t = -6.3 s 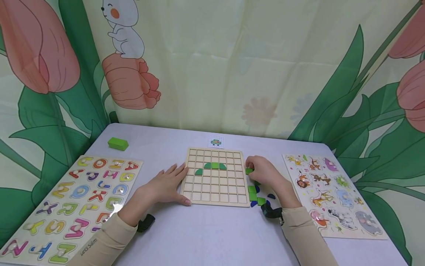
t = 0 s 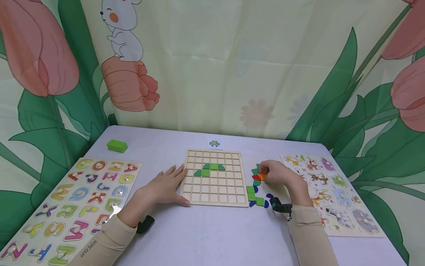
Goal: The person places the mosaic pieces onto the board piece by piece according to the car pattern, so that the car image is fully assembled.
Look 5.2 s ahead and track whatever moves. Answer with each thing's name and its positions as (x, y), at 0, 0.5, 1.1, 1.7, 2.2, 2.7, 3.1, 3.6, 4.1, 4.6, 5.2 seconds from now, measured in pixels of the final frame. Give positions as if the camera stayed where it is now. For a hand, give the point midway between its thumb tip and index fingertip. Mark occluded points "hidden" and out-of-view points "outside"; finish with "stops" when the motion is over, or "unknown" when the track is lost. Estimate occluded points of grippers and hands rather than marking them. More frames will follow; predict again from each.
orange square tile: (263, 177) (262, 174) (254, 170) (235, 171) (219, 173) (214, 174) stops
right hand: (265, 179) (264, 177) (254, 173) (236, 174) (221, 175) (216, 176) (215, 176) (217, 176) (229, 171) (248, 165) (256, 170)

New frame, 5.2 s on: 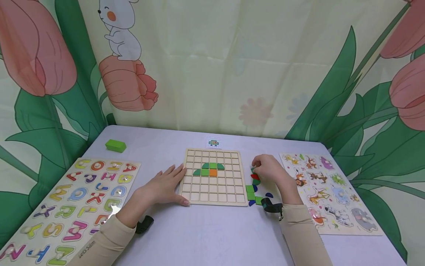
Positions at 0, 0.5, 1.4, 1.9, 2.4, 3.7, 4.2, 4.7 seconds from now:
dark green quarter-circle tile: (254, 168) (253, 168) (250, 168) (246, 168) (236, 170) (223, 173) (223, 173) (234, 169)
right hand: (255, 169) (252, 171) (251, 172) (247, 171) (237, 173) (223, 177) (223, 177) (234, 173)

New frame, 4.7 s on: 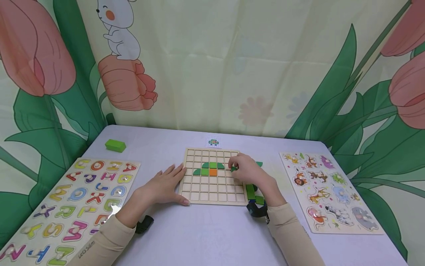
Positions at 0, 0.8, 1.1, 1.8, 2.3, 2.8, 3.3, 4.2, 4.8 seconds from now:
dark green quarter-circle tile: (234, 168) (246, 170) stops
red mosaic tile: hidden hidden hidden hidden hidden (243, 169) (227, 174) (227, 170) (224, 172)
right hand: (234, 172) (250, 170) (254, 173) (258, 175) (258, 174) (245, 173) (229, 178) (226, 174) (222, 174)

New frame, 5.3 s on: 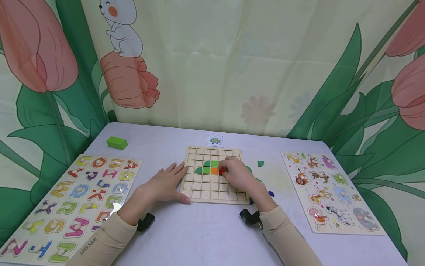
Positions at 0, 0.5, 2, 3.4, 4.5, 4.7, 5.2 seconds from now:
dark green quarter-circle tile: (249, 168) hidden (247, 166) (233, 169) (230, 171) stops
right hand: (222, 173) (226, 171) (250, 169) (234, 172) (232, 172) (235, 170) (251, 160)

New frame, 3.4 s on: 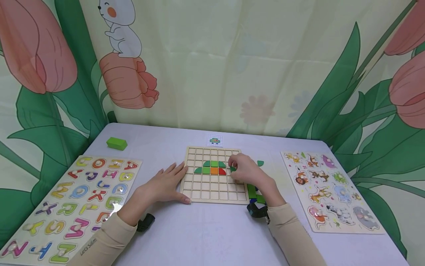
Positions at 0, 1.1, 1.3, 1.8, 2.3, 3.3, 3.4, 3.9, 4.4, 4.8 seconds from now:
dark green quarter-circle tile: (260, 163) (260, 163) (260, 163) hidden hidden (254, 161) (253, 161) (246, 160) stops
right hand: (233, 172) (232, 172) (235, 169) (251, 160) (261, 161) (255, 168) (254, 168) (246, 166) (245, 167) (247, 163)

